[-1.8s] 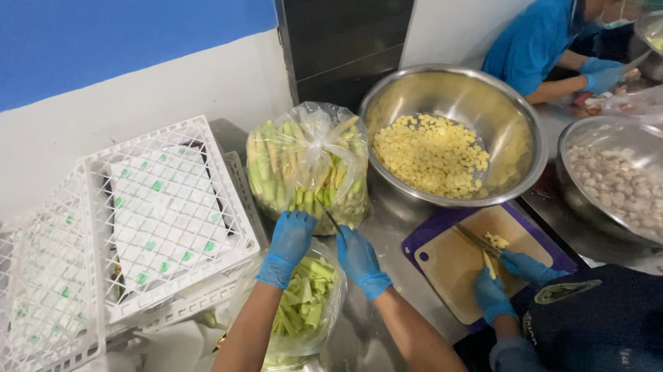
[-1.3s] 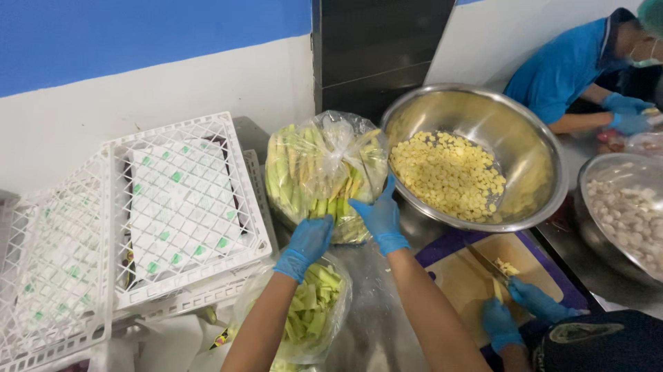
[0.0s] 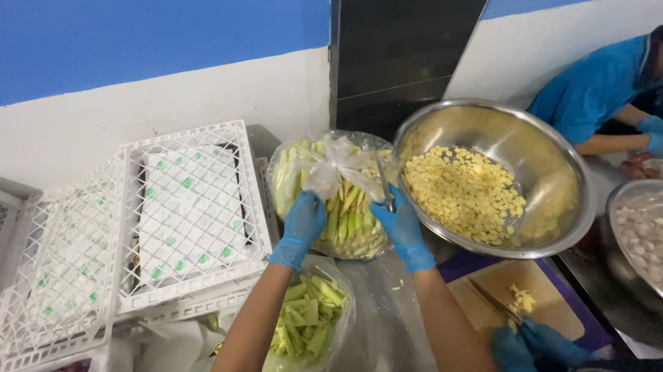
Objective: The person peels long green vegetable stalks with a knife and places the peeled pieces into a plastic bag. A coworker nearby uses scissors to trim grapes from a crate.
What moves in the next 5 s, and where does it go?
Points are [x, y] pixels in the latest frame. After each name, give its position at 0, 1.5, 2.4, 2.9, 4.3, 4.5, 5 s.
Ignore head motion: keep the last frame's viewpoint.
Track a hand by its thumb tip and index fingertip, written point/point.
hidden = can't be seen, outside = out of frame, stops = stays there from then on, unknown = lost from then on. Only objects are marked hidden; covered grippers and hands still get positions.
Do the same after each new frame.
small kitchen knife: [386, 189] [320, 356] [321, 310] [324, 316] hidden hidden hidden
baby corn ear: hidden [276, 322] [296, 337] [292, 338] [276, 335] [282, 334] [282, 339]
left hand: [314, 196]/[312, 190] [275, 322]/[295, 321] [311, 351]/[303, 331] [297, 348]/[291, 332] [295, 330]/[279, 305] [300, 333]/[286, 313] [299, 321]/[290, 316]
right hand: [372, 204]/[381, 185] outside [314, 333]/[313, 316] [306, 338]/[306, 324] [319, 343]/[317, 329] [322, 351]/[316, 333] [324, 346]/[320, 338]

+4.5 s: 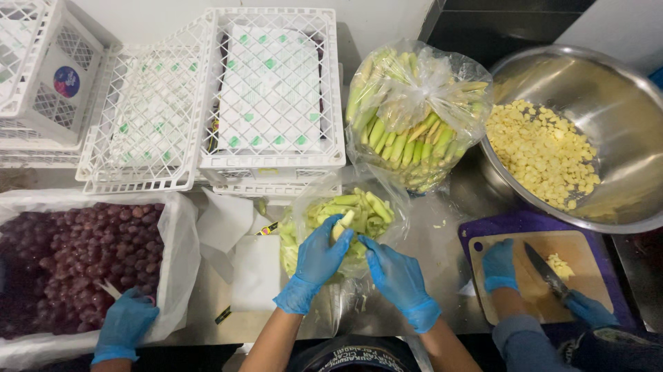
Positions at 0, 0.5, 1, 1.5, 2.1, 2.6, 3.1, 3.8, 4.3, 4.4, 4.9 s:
small kitchen knife: hidden hidden [396, 224] [413, 205] [417, 220] [490, 259] [459, 240] [404, 206] [364, 239] [359, 243] [363, 247]
baby corn ear: [342, 226] [338, 232] [371, 236] [379, 216] [391, 226] [451, 247] [467, 206] [467, 206] hidden hidden hidden
baby corn ear: hidden hidden hidden hidden hidden hidden hidden [394, 216] [338, 196] [339, 196] [343, 201]
left hand: [350, 234]/[337, 215] [349, 225]/[339, 220] [331, 202]/[326, 181] [353, 214]/[350, 209] [372, 230]/[363, 219] [324, 243]/[321, 239] [326, 254]/[323, 239] [364, 225]/[365, 200] [328, 197]/[345, 196] [330, 198]/[345, 195] [337, 206]/[351, 204]
right hand: [368, 254]/[363, 238] [364, 253]/[360, 247] [374, 244]/[375, 233] [394, 212]/[391, 208] [408, 218]/[400, 220] [468, 246]/[467, 247] [395, 158]/[402, 153] [393, 214]/[396, 202] [368, 258]/[361, 258] [363, 262]/[357, 263] [365, 264]/[359, 265]

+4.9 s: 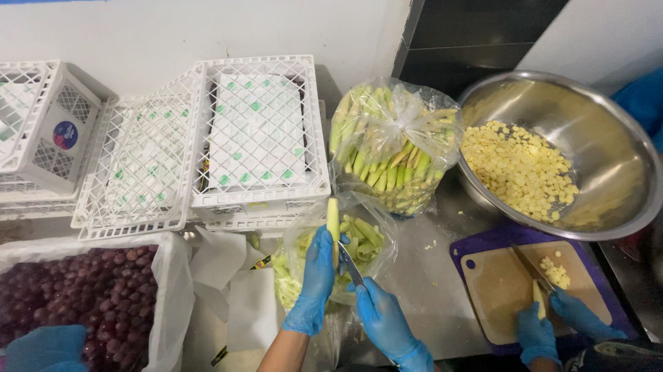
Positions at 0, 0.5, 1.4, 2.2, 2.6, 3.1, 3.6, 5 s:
small kitchen knife: [354, 273] [399, 240] [375, 241] [361, 233] [367, 253] hidden hidden [356, 253]
baby corn ear: [333, 228] [346, 255] [350, 252] [346, 255] [347, 245] [352, 240] [331, 242] [334, 272]
left hand: [326, 234]/[341, 231] [341, 263]/[339, 247] [339, 245]/[340, 254] [348, 253]/[340, 249] [333, 240]/[336, 251] [350, 246]/[351, 247] [318, 247]/[320, 256] [331, 235]/[336, 231]
right hand: [358, 290]/[352, 291] [391, 246]/[378, 251] [362, 250]/[362, 256] [355, 244]/[360, 242] [348, 248]/[361, 236] [369, 237]/[372, 237] [357, 227]/[356, 218] [348, 273]/[355, 269]

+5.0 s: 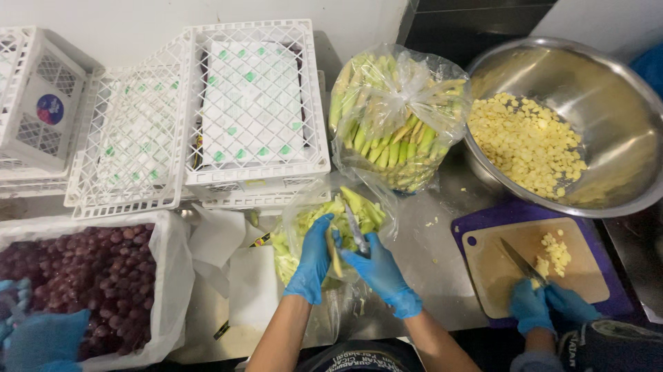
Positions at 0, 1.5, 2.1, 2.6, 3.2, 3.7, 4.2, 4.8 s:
small kitchen knife: [356, 231] hidden [438, 165] [396, 226] [352, 260] [358, 262] [427, 215] [379, 237]
baby corn ear: [334, 251] [448, 199] stops
baby corn ear: hidden hidden [406, 167] [341, 213] [326, 208] [337, 215] [338, 239] [356, 231]
left hand: [331, 213]/[337, 208] [333, 259]/[326, 245] [359, 248]/[349, 226] [338, 216]/[350, 212] [315, 221]/[335, 211] [331, 234]/[341, 221] [330, 251]/[333, 238] [355, 261]/[351, 234]
right hand: [349, 251]/[355, 247] [381, 157]/[390, 152] [426, 171]/[426, 162] [403, 239]/[385, 227] [361, 278]/[356, 257] [365, 274]/[357, 258] [413, 222]/[408, 208] [357, 247]/[358, 230]

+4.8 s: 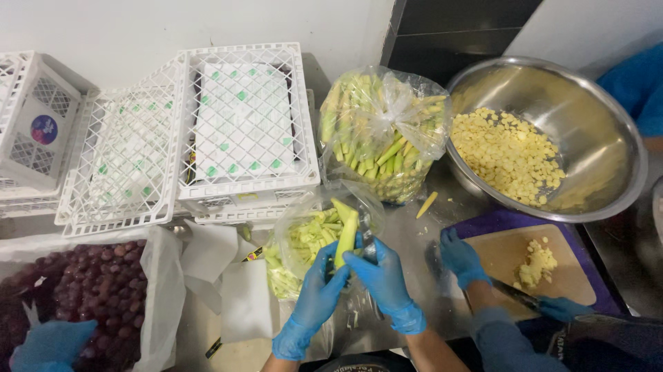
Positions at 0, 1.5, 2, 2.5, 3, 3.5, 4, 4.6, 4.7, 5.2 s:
small kitchen knife: [369, 246] [359, 241] [350, 240] [340, 240] [343, 241] [345, 242] [371, 225] [379, 229] [385, 227] [384, 235]
baby corn ear: [346, 241] [342, 249] [337, 234] [322, 238] [325, 243] [319, 244] [347, 232] stops
left hand: [346, 270]/[342, 244] [330, 244]/[330, 249] [336, 236]/[339, 257] [327, 241]/[318, 233] [336, 244]/[321, 239] [330, 228]/[330, 235] [316, 221]/[310, 201] [328, 216]/[336, 219] [321, 218]/[323, 211] [331, 225]/[331, 217]
right hand: [348, 257]/[349, 240] [348, 261]/[346, 254] [348, 235]/[345, 218] [347, 249]/[349, 244] [354, 261]/[353, 248] [349, 256]/[352, 255] [353, 241]/[356, 233] [364, 231]/[363, 243] [368, 230]/[366, 243] [365, 235]/[361, 237]

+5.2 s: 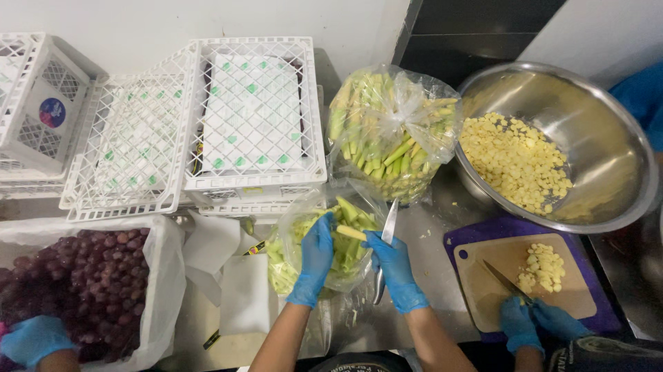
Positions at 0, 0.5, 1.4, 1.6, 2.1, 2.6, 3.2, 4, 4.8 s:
small kitchen knife: [387, 236] [447, 241] [422, 224] [416, 219] [338, 264] [348, 262] [365, 244] hidden hidden
baby corn ear: [352, 234] [420, 227] [446, 221] hidden hidden hidden hidden hidden hidden
baby corn ear: hidden hidden [382, 178] [378, 237] [315, 223] [329, 229] [342, 247] [331, 237] [327, 247]
left hand: [335, 223]/[335, 215] [320, 237]/[322, 217] [335, 258]/[325, 234] [372, 259]/[357, 225] [305, 228]/[326, 238] [322, 249]/[324, 233] [337, 262]/[340, 248] [325, 238]/[327, 254] [341, 255]/[333, 245]
right hand: [369, 235]/[364, 237] [428, 231]/[427, 235] [396, 181]/[402, 172] [397, 226]/[394, 226] [345, 281]/[347, 288] [359, 269]/[354, 276] [343, 261]/[347, 244] [359, 221]/[365, 216] [349, 267]/[347, 253]

